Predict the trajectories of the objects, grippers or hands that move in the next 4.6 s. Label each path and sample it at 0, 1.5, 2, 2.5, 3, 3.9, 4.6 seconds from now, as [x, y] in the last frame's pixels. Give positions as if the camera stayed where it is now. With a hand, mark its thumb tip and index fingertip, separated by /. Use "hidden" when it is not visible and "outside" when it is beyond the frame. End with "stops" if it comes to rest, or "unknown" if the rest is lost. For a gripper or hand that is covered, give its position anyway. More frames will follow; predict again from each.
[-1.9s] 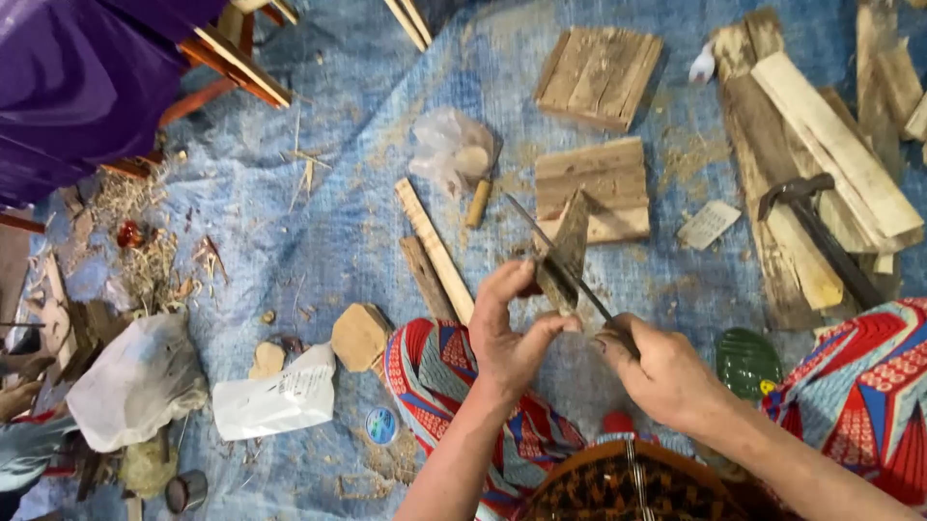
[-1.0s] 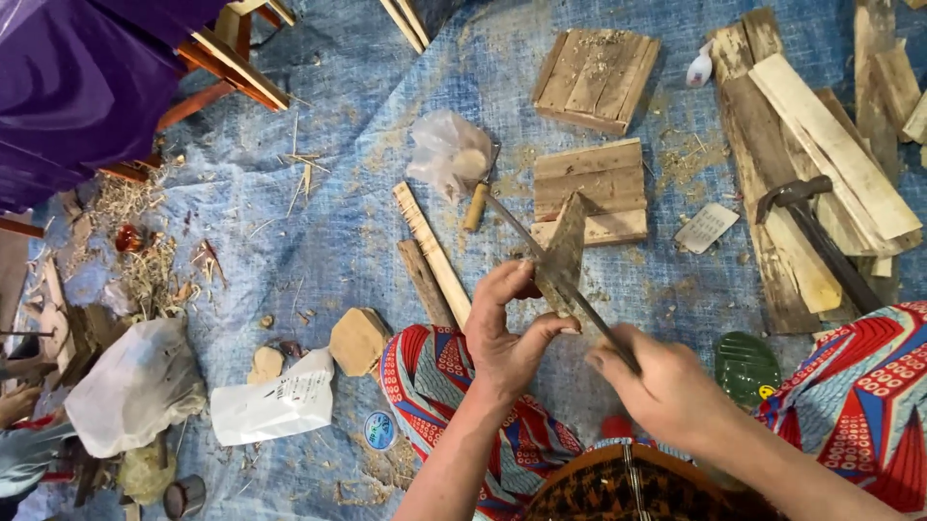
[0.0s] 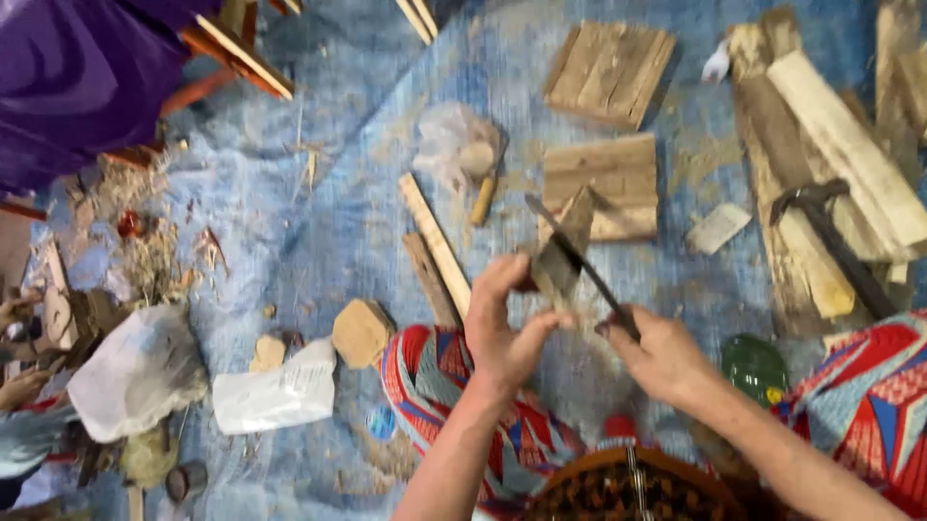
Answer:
long knife with wooden handle: [620, 316] [610, 319] [599, 299] [603, 298] [607, 298] [622, 313] [602, 301]
left hand: [576, 317]/[524, 256] [566, 286]/[518, 235] [579, 284]/[523, 223] [586, 294]/[532, 229] [585, 289]/[532, 225] [575, 292]/[530, 236] [565, 303]/[508, 238]
right hand: [612, 335]/[614, 336] [588, 337]/[591, 332] [584, 312]/[588, 315] [589, 316]/[588, 314] [592, 318]/[590, 318] [601, 325]/[600, 328] [597, 318]/[595, 318]

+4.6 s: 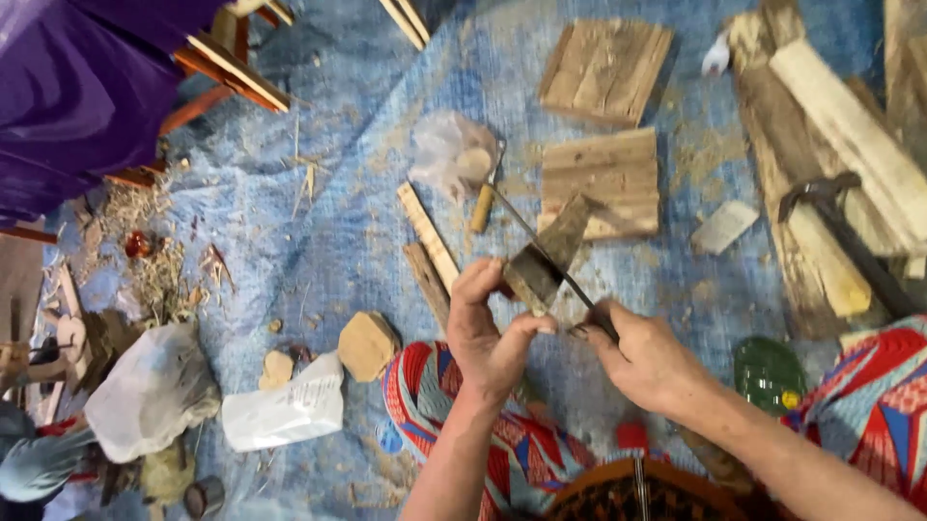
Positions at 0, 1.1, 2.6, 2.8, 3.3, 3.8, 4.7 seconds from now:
long knife with wooden handle: [597, 313] [568, 334] [581, 345] [584, 339] [589, 300] [570, 323] [569, 321]
dark pointed wooden slat: [552, 250] [533, 244] [534, 248] [537, 247] [541, 249] [531, 239] [535, 248]
left hand: [556, 323]/[493, 259] [521, 302]/[465, 253] [532, 307]/[475, 256] [539, 307]/[480, 255] [545, 315]/[484, 255] [533, 310]/[472, 257] [534, 310]/[479, 256]
right hand: [592, 331]/[590, 330] [554, 345]/[564, 346] [562, 363]/[571, 352] [563, 355]/[573, 345] [578, 324]/[581, 320] [560, 346]/[565, 348] [556, 343]/[563, 343]

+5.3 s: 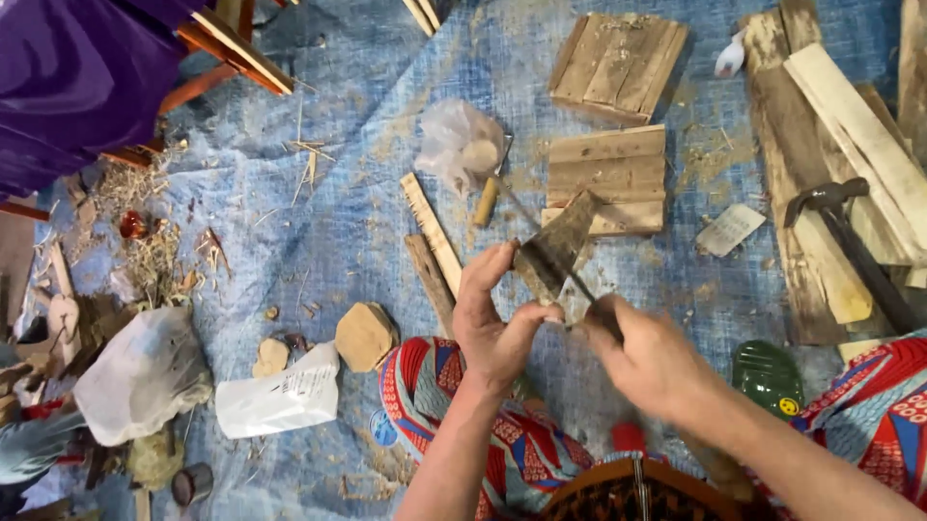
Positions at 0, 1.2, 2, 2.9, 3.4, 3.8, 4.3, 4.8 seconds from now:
long knife with wooden handle: [600, 308] [594, 315] [593, 312] [590, 311] [584, 312] [595, 322] [623, 322] [591, 304]
dark pointed wooden slat: [558, 243] [559, 246] [557, 245] [555, 248] [558, 244] [557, 238] [546, 224] [544, 221]
left hand: [568, 310]/[504, 243] [560, 311]/[506, 253] [562, 314]/[501, 249] [563, 310]/[507, 251] [560, 314]/[504, 253] [554, 302]/[501, 250] [527, 276]/[477, 227] [523, 269]/[475, 219]
right hand: [591, 332]/[588, 327] [588, 336]/[581, 329] [583, 326]/[580, 332] [578, 335]/[581, 334] [573, 335]/[579, 334] [621, 344]/[583, 296] [638, 330]/[602, 279] [597, 317]/[582, 275]

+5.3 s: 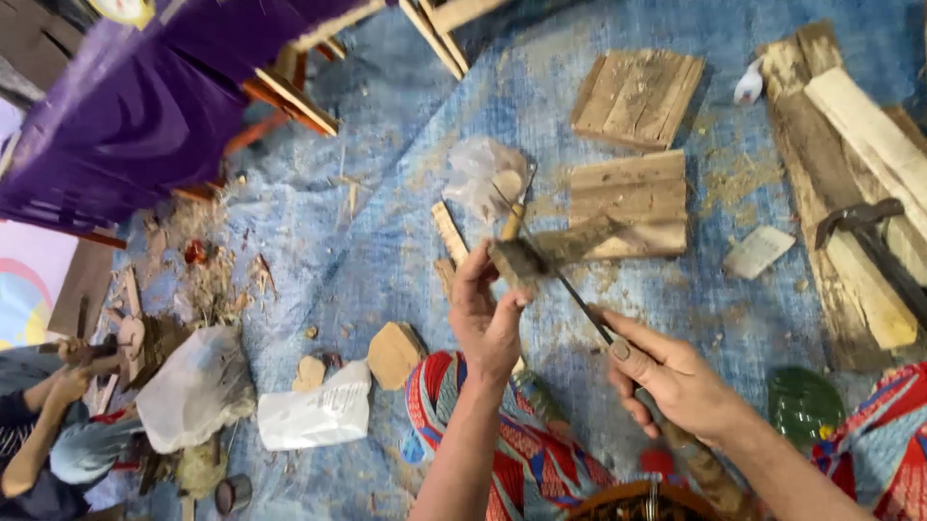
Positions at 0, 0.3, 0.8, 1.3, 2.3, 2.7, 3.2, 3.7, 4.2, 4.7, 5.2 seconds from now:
long knife with wooden handle: [607, 337] [614, 330] [595, 336] [603, 341] [610, 356] [605, 353] [613, 343] [607, 351] [607, 331] [603, 342] [604, 334]
left hand: [525, 293]/[487, 247] [532, 294]/[491, 248] [540, 296]/[494, 248] [548, 299]/[504, 250] [539, 301]/[495, 254] [541, 298]/[496, 253] [544, 301]/[495, 252] [547, 303]/[500, 254] [535, 297]/[489, 256] [542, 305]/[494, 259] [543, 297]/[496, 250]
right hand: [616, 349]/[598, 309] [622, 346]/[611, 303] [605, 350]/[585, 308] [610, 356]/[593, 311] [624, 375]/[594, 329] [613, 367]/[588, 328] [633, 365]/[598, 326] [619, 370]/[589, 334] [616, 351]/[601, 316] [616, 357]/[592, 328] [614, 352]/[596, 317]

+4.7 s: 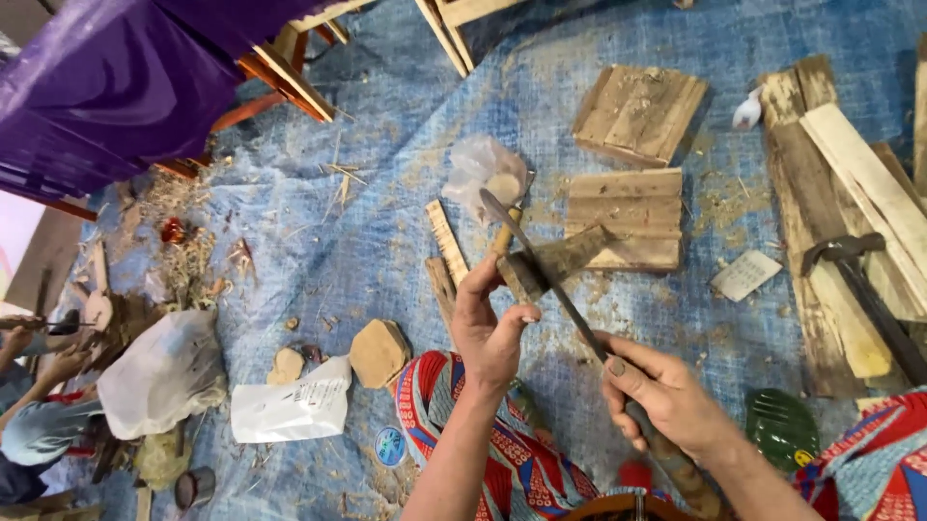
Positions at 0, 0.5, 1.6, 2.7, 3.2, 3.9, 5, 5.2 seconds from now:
long knife with wooden handle: [598, 350] [600, 342] [588, 301] [593, 279] [599, 278] [599, 279] [595, 291] [596, 291]
dark pointed wooden slat: [556, 259] [559, 253] [559, 237] [574, 208] [583, 203] [574, 202] stops
left hand: [541, 310]/[497, 261] [542, 302]/[499, 252] [534, 246]/[493, 194] [546, 232]/[517, 176] [553, 232]/[518, 172] [537, 227]/[501, 173] [544, 233]/[507, 178] [544, 233]/[503, 174]
right hand: [611, 366]/[587, 336] [609, 361]/[592, 325] [598, 307]/[583, 292] [605, 286]/[585, 257] [608, 290]/[594, 254] [606, 295]/[600, 262] [605, 306]/[592, 271] [608, 309]/[595, 274]

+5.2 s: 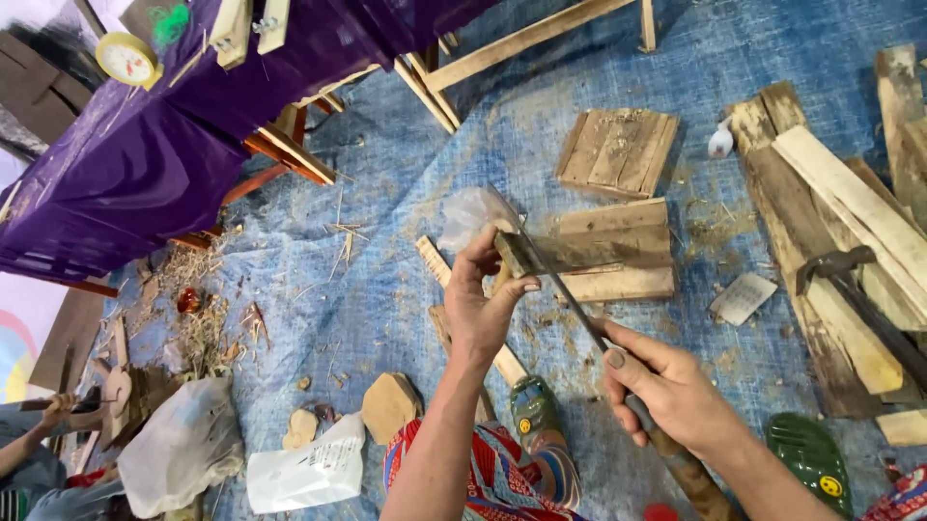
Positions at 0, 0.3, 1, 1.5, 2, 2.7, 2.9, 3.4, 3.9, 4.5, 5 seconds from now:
long knife with wooden handle: [598, 340] [601, 338] [606, 350] [602, 345] [601, 345] [608, 348] [609, 341] [621, 336] [608, 333] [603, 341] [576, 338]
left hand: [539, 285]/[494, 231] [544, 283]/[502, 230] [544, 287]/[502, 235] [548, 296]/[505, 240] [543, 297]/[504, 244] [544, 292]/[493, 238] [540, 295]/[489, 241] [538, 301]/[496, 248] [526, 293]/[490, 242] [517, 291]/[485, 242] [509, 284]/[476, 237]
right hand: [611, 358]/[595, 322] [610, 357]/[597, 321] [619, 370]/[596, 328] [613, 360]/[598, 326] [609, 362]/[593, 327] [618, 358]/[599, 331] [619, 350]/[608, 333] [629, 354]/[622, 327] [617, 361]/[606, 314] [607, 362]/[599, 321] [582, 358]/[570, 318]

